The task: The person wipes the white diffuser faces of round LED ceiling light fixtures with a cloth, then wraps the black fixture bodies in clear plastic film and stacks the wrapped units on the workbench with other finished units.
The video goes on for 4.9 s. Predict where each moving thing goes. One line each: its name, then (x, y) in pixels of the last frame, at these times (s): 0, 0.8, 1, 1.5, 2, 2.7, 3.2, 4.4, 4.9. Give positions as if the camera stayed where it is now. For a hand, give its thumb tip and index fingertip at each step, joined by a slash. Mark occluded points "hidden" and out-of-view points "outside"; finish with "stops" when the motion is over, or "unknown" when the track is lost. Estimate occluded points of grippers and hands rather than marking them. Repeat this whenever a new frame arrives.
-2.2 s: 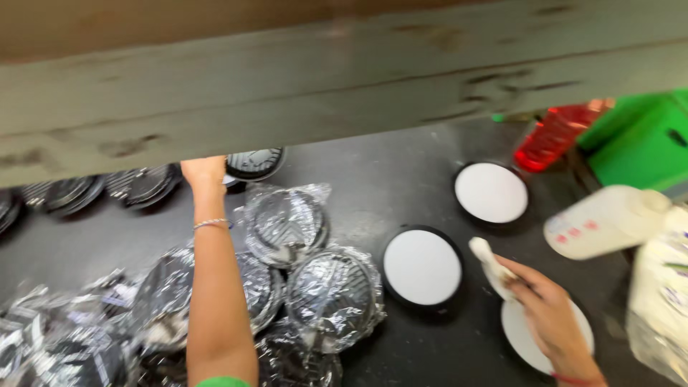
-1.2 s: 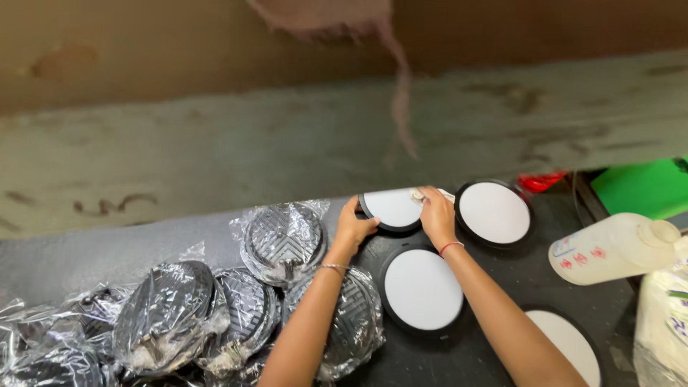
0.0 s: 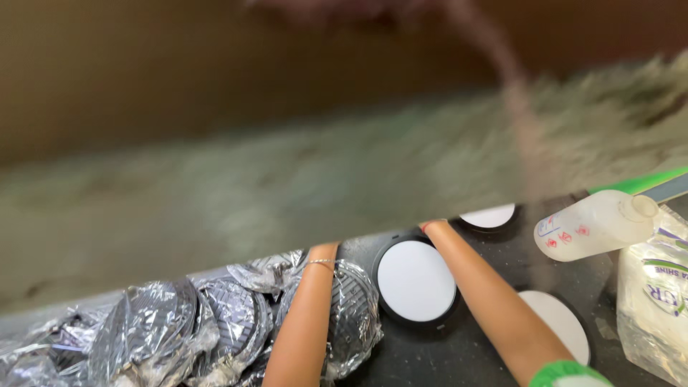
off-white wiping cloth: (389, 232) (407, 246) (431, 243) (568, 317) (453, 367) (430, 366) outside (572, 280) (572, 280)
round black-and-white LED light fixture: (378, 209) (380, 189) stops
round black-and-white LED light fixture: (195, 187) (195, 187) (183, 167) (389, 329) outside outside outside outside outside
left hand: (344, 198)/(343, 190) (180, 189)/(181, 202) (178, 173)/(176, 180) (329, 349)/(329, 346) outside outside/(368, 386) outside/(355, 382) outside outside
right hand: (397, 188)/(392, 176) (421, 255)/(409, 239) (447, 256)/(436, 239) (584, 343)/(581, 318) outside/(444, 367) outside/(428, 380) outside outside outside

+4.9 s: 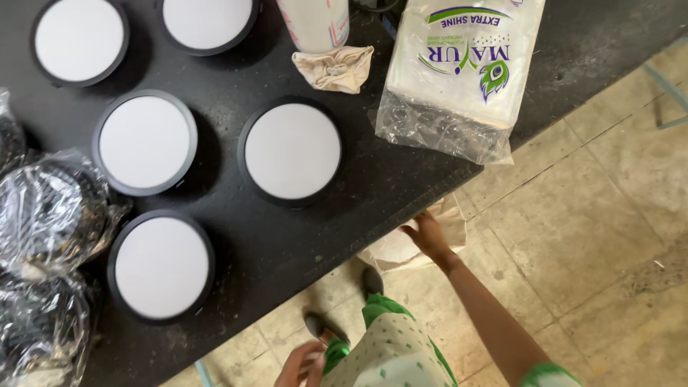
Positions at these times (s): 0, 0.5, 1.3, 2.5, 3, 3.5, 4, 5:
round black-and-white LED light fixture: (161, 267) (161, 267) (161, 267) (161, 267) (150, 242) (284, 234) (274, 240) (237, 233)
clear plastic bag: hidden (392, 305) outside (146, 371) (174, 333) (201, 294) (168, 277) (176, 244)
left hand: (321, 351)/(320, 341) (362, 287)/(361, 277) outside outside outside (153, 359)/(153, 351) (195, 297)/(147, 295) (222, 281)/(220, 287)
right hand: (395, 222)/(396, 209) (431, 290)/(426, 275) outside (228, 338)/(201, 297) (232, 224)/(198, 217) (334, 208)/(323, 207) (327, 221)/(318, 217) (289, 230)/(280, 220)

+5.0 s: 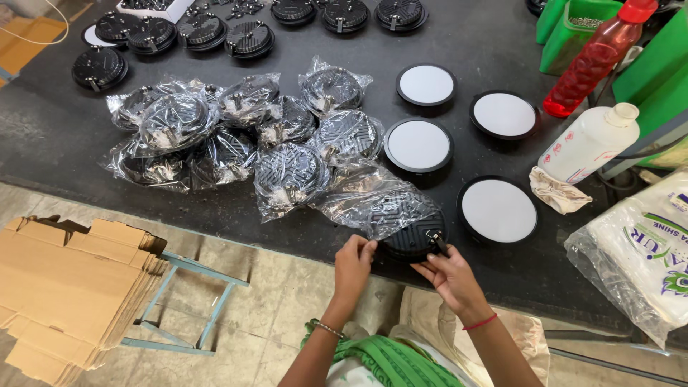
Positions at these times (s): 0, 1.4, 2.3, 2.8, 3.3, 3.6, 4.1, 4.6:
round black-and-white LED light fixture: (409, 227) (391, 233) (373, 211) (380, 204) (384, 208) (380, 211) (374, 222) (380, 241)
clear plastic bag: (376, 202) (391, 229) (378, 197) (390, 198) (400, 203) (397, 210) (388, 223) (384, 232)
left hand: (376, 243)/(368, 245) (360, 252)/(371, 215) (347, 165)/(361, 170) (372, 153)/(387, 162) (392, 174)/(406, 153) (390, 174)/(404, 158) (382, 192)/(396, 182) (399, 256)/(396, 211)
right hand: (431, 255)/(430, 245) (402, 253)/(400, 241) (408, 184)/(394, 184) (412, 184)/(400, 180) (415, 199)/(407, 190) (405, 212)/(402, 190) (397, 231)/(404, 220) (406, 230)/(407, 211)

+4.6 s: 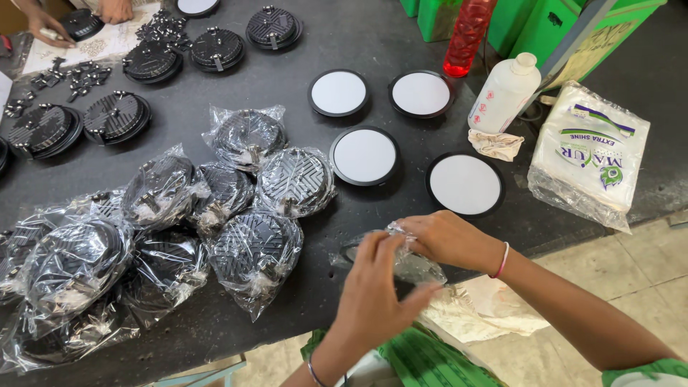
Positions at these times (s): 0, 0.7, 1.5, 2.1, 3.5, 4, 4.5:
round black-and-white LED light fixture: (400, 277) (395, 279) (372, 272) (371, 277) (235, 198) stops
clear plastic bag: (396, 264) (395, 268) (370, 265) (371, 271) (235, 200) stops
left hand: (426, 282)/(400, 240) (379, 235)/(371, 233) (353, 250)/(355, 243) (360, 250)/(353, 245) (313, 268)/(310, 258) (379, 281)/(378, 274) unknown
right hand: (406, 247)/(397, 228) (402, 243)/(399, 237) (373, 245)/(368, 237) (371, 251)/(365, 244) (397, 326)/(386, 331) (492, 297)/(487, 298) (491, 297)/(496, 288)

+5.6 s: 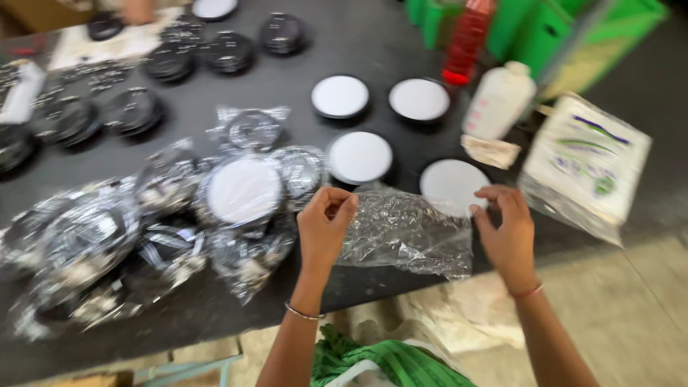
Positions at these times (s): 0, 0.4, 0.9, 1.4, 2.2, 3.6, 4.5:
round black-and-white LED light fixture: (454, 187) (454, 187) (454, 187) (454, 187) (454, 187) (397, 239) (366, 227)
clear plastic bag: (403, 231) (315, 193) (353, 215) (390, 243) (367, 241) (388, 231) (382, 216)
left hand: (354, 198)/(351, 201) (354, 236)/(338, 228) (385, 238)/(385, 233) (400, 250)/(392, 229) (428, 255)/(395, 218) (456, 249)/(440, 224) (359, 221)/(368, 220)
right hand: (473, 209)/(479, 201) (353, 226)/(355, 219) (395, 261)/(397, 246) (359, 264)/(359, 218) (460, 234)/(451, 211) (439, 251)/(420, 250) (454, 212)/(446, 208)

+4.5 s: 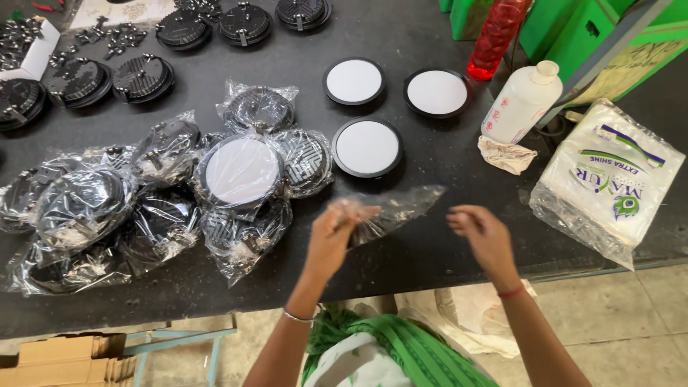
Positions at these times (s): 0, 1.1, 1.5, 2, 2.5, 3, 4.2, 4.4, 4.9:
round black-and-white LED light fixture: (363, 224) (373, 258) (379, 259) (371, 259) (370, 258) (231, 162) hidden hidden hidden
clear plastic bag: (382, 213) (375, 249) (381, 252) (371, 254) (371, 253) (233, 161) hidden hidden hidden
left hand: (357, 216)/(367, 216) (357, 214)/(358, 199) (380, 229)/(382, 214) (358, 227)/(371, 222) (354, 231)/(346, 206) (209, 252)/(199, 238) (386, 267)/(370, 242) (388, 267)/(376, 247) (505, 323)/(514, 310)
right hand: (459, 216)/(452, 211) (373, 223)/(365, 221) (379, 225)/(372, 226) (378, 221)/(375, 225) (382, 234)/(378, 220) (257, 195)/(256, 191) (433, 280)/(436, 270) (451, 291)/(451, 283) (508, 380)/(501, 355)

